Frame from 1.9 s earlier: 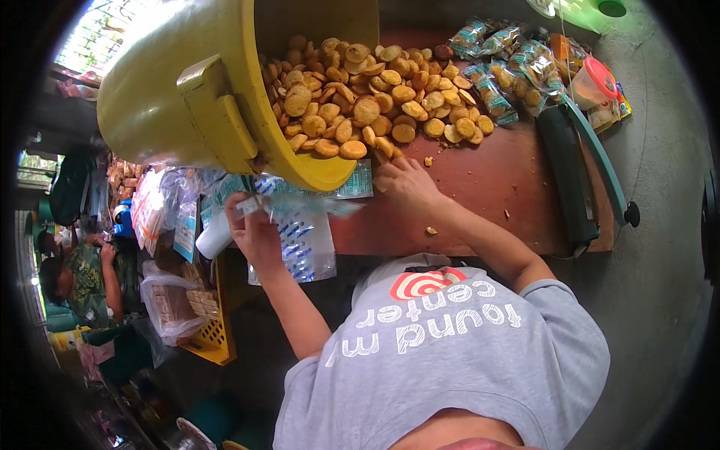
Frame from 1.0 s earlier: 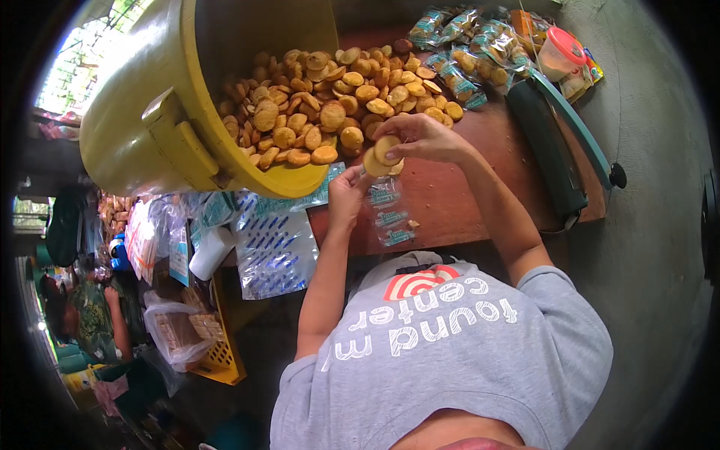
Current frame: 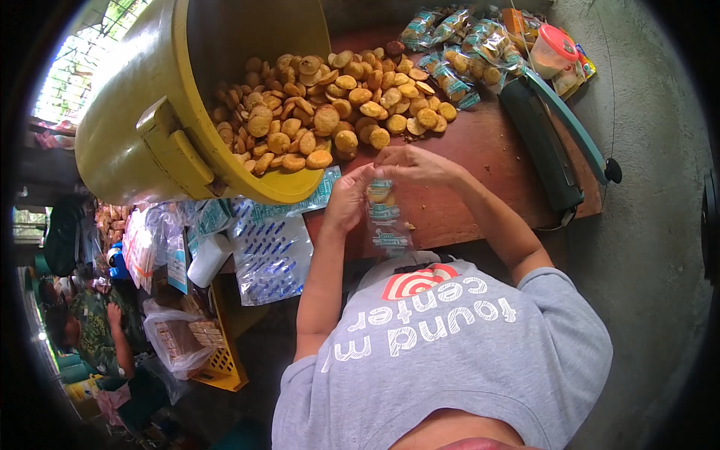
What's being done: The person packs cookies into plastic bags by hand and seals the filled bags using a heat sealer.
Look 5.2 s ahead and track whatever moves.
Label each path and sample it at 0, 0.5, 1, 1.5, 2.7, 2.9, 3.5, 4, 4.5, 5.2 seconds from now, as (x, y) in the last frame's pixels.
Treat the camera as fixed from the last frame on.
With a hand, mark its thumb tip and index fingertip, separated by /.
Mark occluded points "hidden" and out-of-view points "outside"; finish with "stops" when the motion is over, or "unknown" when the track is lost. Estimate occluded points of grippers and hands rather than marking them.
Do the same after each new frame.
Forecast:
clear plastic bag with teal print: (387, 216) (367, 205) (379, 203) (378, 194) (374, 181) (369, 182) (352, 189) (356, 188) (371, 177) (486, 153)
round golden cookies: (380, 190) (373, 223) hidden hidden hidden hidden hidden hidden hidden hidden
round golden cookies: hidden hidden hidden hidden hidden hidden (347, 141) (346, 132) (371, 162) hidden
left hand: (370, 170)/(383, 166) (378, 202)/(377, 183) (396, 225)/(391, 200) (391, 219)/(387, 193) (391, 202)/(382, 192) (390, 203)/(383, 188) (374, 209)/(369, 195) (376, 206)/(369, 192) (385, 189)/(380, 177) (494, 157)/(492, 157)
right hand: (381, 183)/(382, 179) (374, 142)/(381, 126) (380, 151)/(371, 144) (368, 169)/(368, 168) (390, 145)/(382, 139) (375, 158)/(371, 152) (354, 158)/(340, 137) (357, 141)/(349, 124) (370, 145)/(371, 143) (510, 140)/(508, 134)

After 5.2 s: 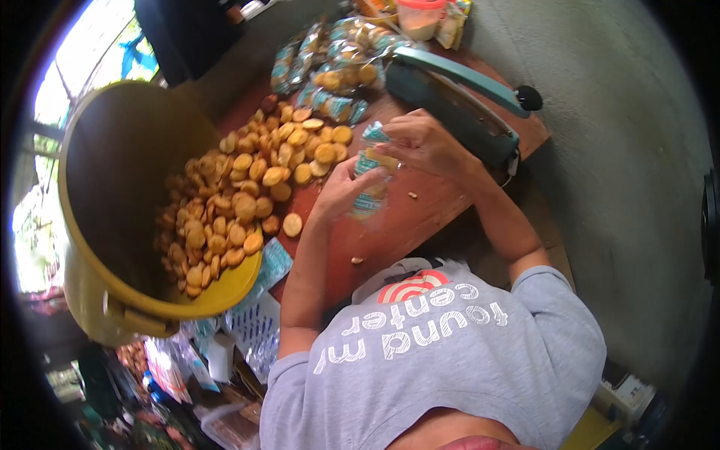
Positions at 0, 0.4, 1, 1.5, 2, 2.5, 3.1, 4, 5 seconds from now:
clear plastic bag with teal print: (372, 171) (444, 136) (438, 136) (442, 132) (426, 129) (335, 51) (343, 46) stops
clear plastic bag with teal print: hidden hidden hidden hidden hidden hidden hidden (288, 316) (319, 259)
round golden cookie: (292, 225) (292, 225) (292, 225) (292, 225) (292, 225) (292, 225) (292, 225) (295, 229) (313, 243)
left hand: (382, 171)/(385, 167) (464, 124)/(461, 132) (447, 108)/(448, 128) (437, 126)/(436, 138) (416, 155)/(411, 142) (294, 283)/(288, 270) (233, 304)/(226, 314) (271, 293)/(266, 286) (310, 250)/(313, 237)
right hand: (382, 150)/(380, 142) (512, 58)/(515, 49) (511, 102)/(508, 91) (511, 102)/(507, 94) (455, 104)/(459, 77) (334, 76)/(339, 51) (278, 191)/(268, 178) (293, 231)/(283, 219) (296, 244)/(291, 235)

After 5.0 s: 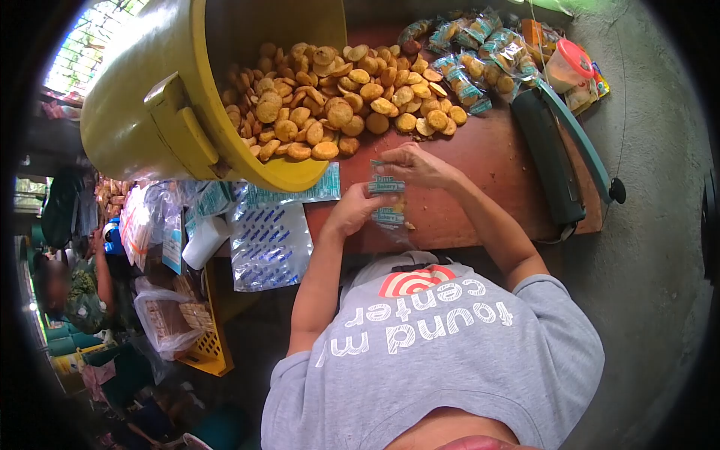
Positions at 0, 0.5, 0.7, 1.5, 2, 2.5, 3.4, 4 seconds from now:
clear plastic bag with teal print: (389, 202) (373, 185) (374, 185) (378, 189) (381, 184) (380, 199) (389, 179) (374, 185)
round golden cookies: hidden (387, 100) (393, 111) (388, 143) (384, 153) (381, 204) hidden hidden
left hand: (389, 189)/(393, 181) (381, 188)/(379, 172) (381, 188)/(379, 173) (384, 190)/(383, 169) (385, 185)/(382, 166) (379, 177)/(390, 172) (409, 187)/(401, 164) (389, 192)/(386, 175)
right hand: (380, 175)/(376, 166) (395, 100)/(390, 89) (403, 101)/(396, 97) (387, 143)/(375, 136) (380, 138)/(372, 132) (368, 153)/(369, 145) (390, 145)/(390, 140) (377, 117)/(378, 113)

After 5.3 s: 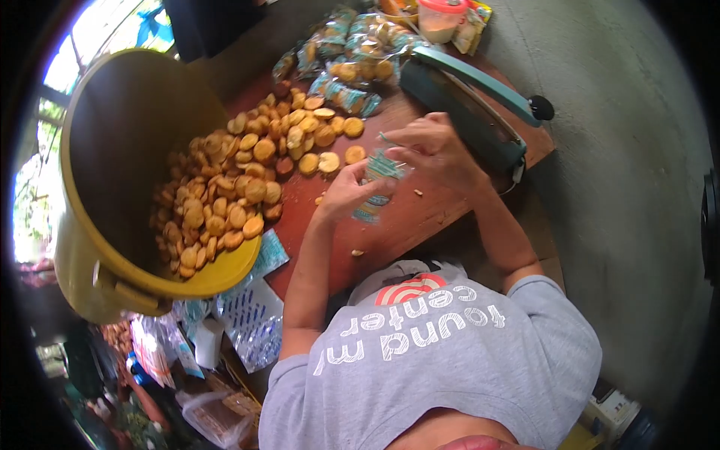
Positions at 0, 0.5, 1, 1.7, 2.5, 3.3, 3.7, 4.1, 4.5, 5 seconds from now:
clear plastic bag with teal print: (378, 184) (462, 127) (458, 131) (459, 130) (341, 44) (325, 47) (325, 47) hidden hidden hidden
clear plastic bag with teal print: hidden hidden hidden hidden hidden (226, 289) (280, 329) (316, 276) (312, 271) (305, 266)
teal heat sealer: (466, 103) (475, 96) (466, 102) (467, 101) (447, 115) stops
round golden cookie: hidden hidden hidden hidden hidden hidden (276, 196) (279, 225) (302, 240) (297, 253)
left hand: (390, 182)/(390, 175) (481, 114)/(475, 130) (470, 106)/(469, 130) (460, 136)/(453, 143) (281, 280)/(274, 267) (206, 304)/(201, 298) (245, 295)/(243, 291) (295, 244)/(295, 239) (294, 236)/(300, 230) (298, 250)/(300, 239)
right hand: (395, 152)/(388, 137) (524, 69)/(528, 63) (520, 109)/(517, 101) (526, 106)/(525, 97) (345, 61)/(358, 35) (281, 196)/(268, 172) (275, 200)/(267, 180) (276, 217)/(266, 208) (292, 230)/(288, 224) (272, 199)/(264, 193)

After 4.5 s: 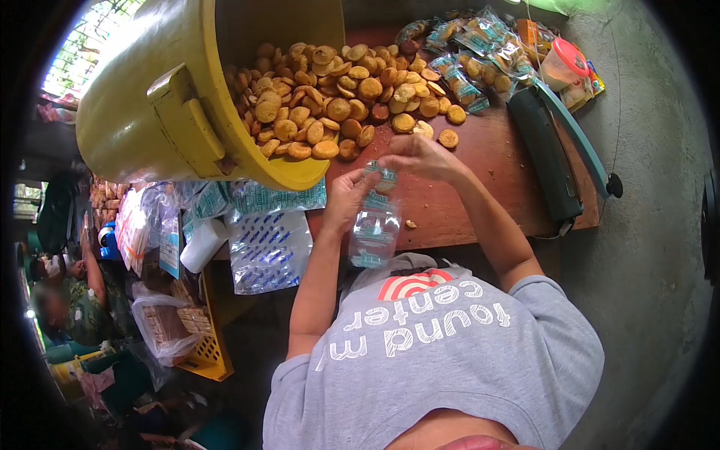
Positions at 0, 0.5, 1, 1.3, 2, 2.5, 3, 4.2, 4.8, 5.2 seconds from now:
clear plastic bag with teal print: (376, 218) (367, 211) (367, 205) (370, 212) (356, 208) (363, 200) (368, 196) (374, 187) (471, 162) (537, 168)
round golden cookie: (382, 184) (366, 194) hidden hidden hidden hidden hidden hidden hidden hidden
round golden cookies: hidden (368, 133) (367, 167) (371, 205) hidden hidden hidden hidden hidden hidden
round golden cookie: hidden hidden hidden hidden hidden (403, 102) (381, 129) (377, 168) hidden hidden
left hand: (378, 177)/(382, 175) (372, 192)/(373, 184) (380, 192)/(376, 176) (378, 197)/(378, 187) (376, 207)/(363, 185) (384, 197)/(370, 177) (390, 198)/(378, 175) (396, 186)/(387, 167) (481, 160)/(480, 157) (556, 164)/(546, 169)
right hand: (382, 169)/(376, 162) (363, 134)/(359, 124) (371, 162)/(367, 155) (363, 166)/(361, 159) (365, 128)/(358, 122) (403, 123)/(395, 110) (391, 119)/(383, 113) (376, 149)/(375, 144) (485, 146)/(483, 139) (621, 147)/(623, 144)

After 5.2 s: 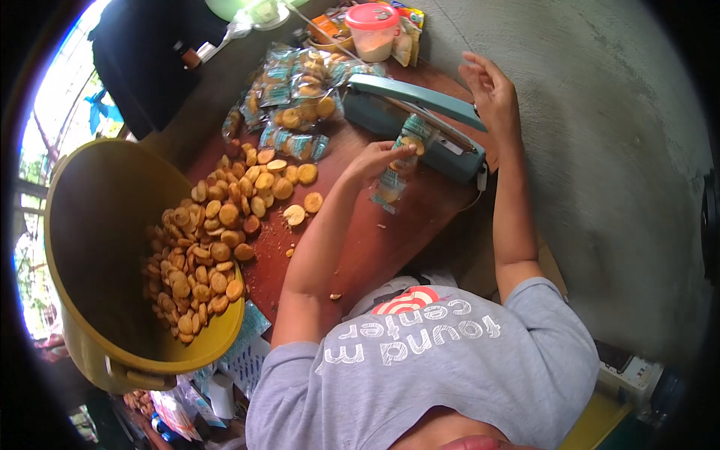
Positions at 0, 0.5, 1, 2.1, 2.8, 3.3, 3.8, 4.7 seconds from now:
clear plastic bag with teal print: (401, 163) (398, 159) (400, 157) (283, 76) (277, 88) stops
clear plastic bag with teal print: hidden hidden hidden hidden hidden (218, 350) (195, 372) (285, 308)
teal heat sealer: (414, 119) (412, 122) (410, 123) (400, 132) stops
round golden cookies: hidden hidden hidden hidden hidden hidden (257, 187) (252, 274)
left hand: (412, 147)/(412, 154) (411, 133)/(407, 151) (391, 138)/(401, 155) (262, 341)/(256, 329) (225, 355)/(227, 357) (201, 360)/(199, 359) (182, 383)/(180, 380) (268, 284)/(269, 277)
right hand: (458, 72)/(462, 63) (463, 113)/(461, 104) (465, 114)/(460, 107) (280, 110)/(274, 82) (247, 250)/(233, 235) (257, 233)/(249, 218) (260, 196)/(248, 183) (255, 273)/(246, 265)

